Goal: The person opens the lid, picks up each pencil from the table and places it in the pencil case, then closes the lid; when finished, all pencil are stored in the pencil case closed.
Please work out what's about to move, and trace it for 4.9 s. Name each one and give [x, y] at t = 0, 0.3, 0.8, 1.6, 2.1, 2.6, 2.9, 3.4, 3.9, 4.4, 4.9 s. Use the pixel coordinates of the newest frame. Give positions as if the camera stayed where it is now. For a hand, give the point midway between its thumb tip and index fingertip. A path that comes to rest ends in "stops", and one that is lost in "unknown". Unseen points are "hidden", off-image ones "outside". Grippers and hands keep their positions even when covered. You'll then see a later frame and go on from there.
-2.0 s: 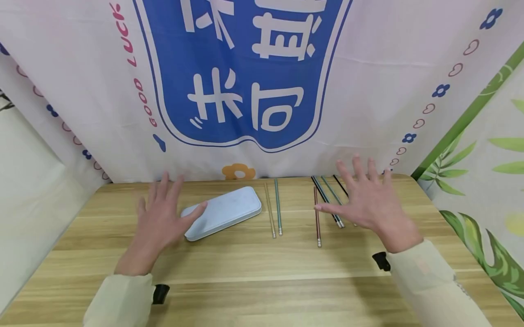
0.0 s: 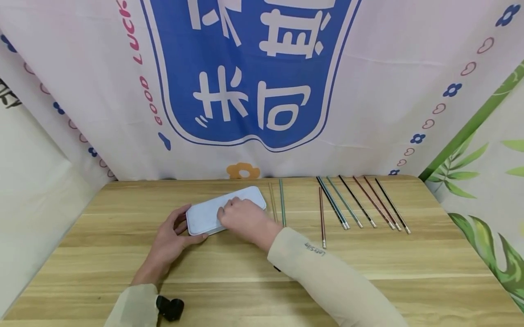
light blue pencil case: [227, 211] [226, 209] [227, 209] [226, 211] [225, 208] [222, 201] stops
right hand: [221, 213] [211, 213] [213, 213] [243, 202] [239, 182] [245, 175] [246, 170] [275, 184] [272, 217] [268, 225] [268, 229]

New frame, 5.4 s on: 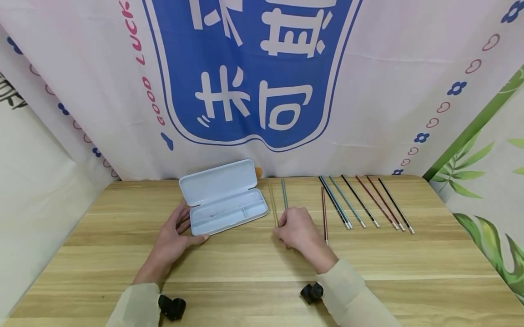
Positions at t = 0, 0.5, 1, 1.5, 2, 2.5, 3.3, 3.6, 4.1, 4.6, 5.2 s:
yellow pencil: [274, 209] [274, 203] [277, 193] [271, 177] [235, 190] [227, 199] [225, 210] [225, 211] [223, 213] hidden hidden
right hand: [271, 232] [270, 230] [274, 221] [272, 206] [261, 193] [250, 192] [244, 198] [244, 199] [244, 201] [264, 194] [371, 207]

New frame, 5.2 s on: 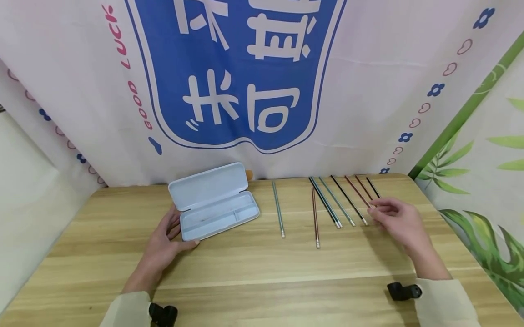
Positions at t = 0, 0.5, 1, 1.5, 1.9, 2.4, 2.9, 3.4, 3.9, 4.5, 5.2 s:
black pencil: [373, 188] [373, 188] [379, 201] [378, 200] [381, 200] [380, 201] [380, 201] [378, 201] [377, 189] [346, 182] [284, 183]
right hand: [359, 206] [388, 217] [385, 220] [386, 221] [386, 222] [385, 223] [387, 222] [388, 223] [384, 215] [359, 207] [308, 195]

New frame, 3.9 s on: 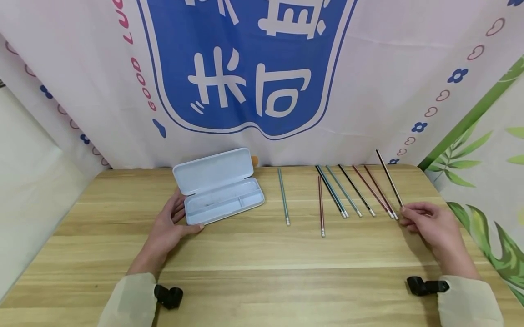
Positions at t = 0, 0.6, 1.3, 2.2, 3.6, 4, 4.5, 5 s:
black pencil: [391, 180] [358, 171] [293, 171] [246, 181] [220, 202] stops
right hand: [393, 207] [368, 199] [315, 185] [271, 178] [241, 188] [240, 189] [240, 189] [245, 185]

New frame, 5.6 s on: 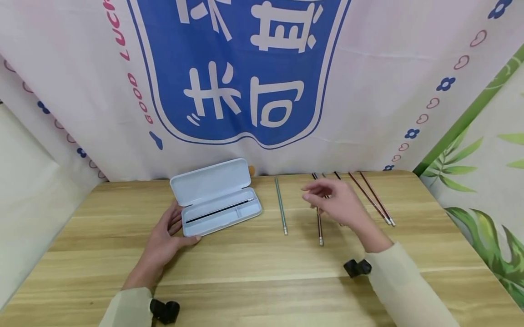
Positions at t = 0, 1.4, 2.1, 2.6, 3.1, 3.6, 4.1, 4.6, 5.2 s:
red pencil: [377, 198] [377, 198] [377, 198] [377, 198] [378, 199] [379, 199] [381, 199] [384, 200] [389, 192]
right hand: [296, 194] [383, 215] [383, 213] [382, 213] [382, 214] [383, 218] [386, 223] [388, 220] [392, 212]

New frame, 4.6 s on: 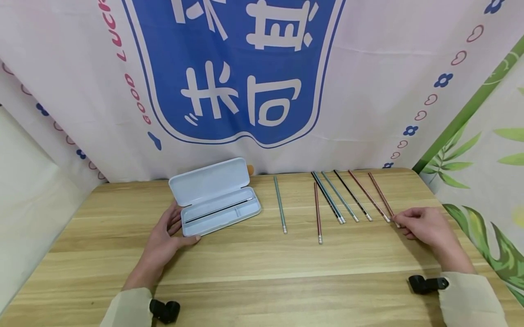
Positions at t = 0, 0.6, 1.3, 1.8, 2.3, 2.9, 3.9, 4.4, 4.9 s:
red pencil: [383, 198] [388, 190] [371, 184] [344, 188] [305, 195] [260, 196] [225, 204] [217, 205] [216, 204]
right hand: [388, 218] [391, 210] [382, 207] [358, 211] [323, 212] [283, 199] [245, 192] [241, 196] [237, 194]

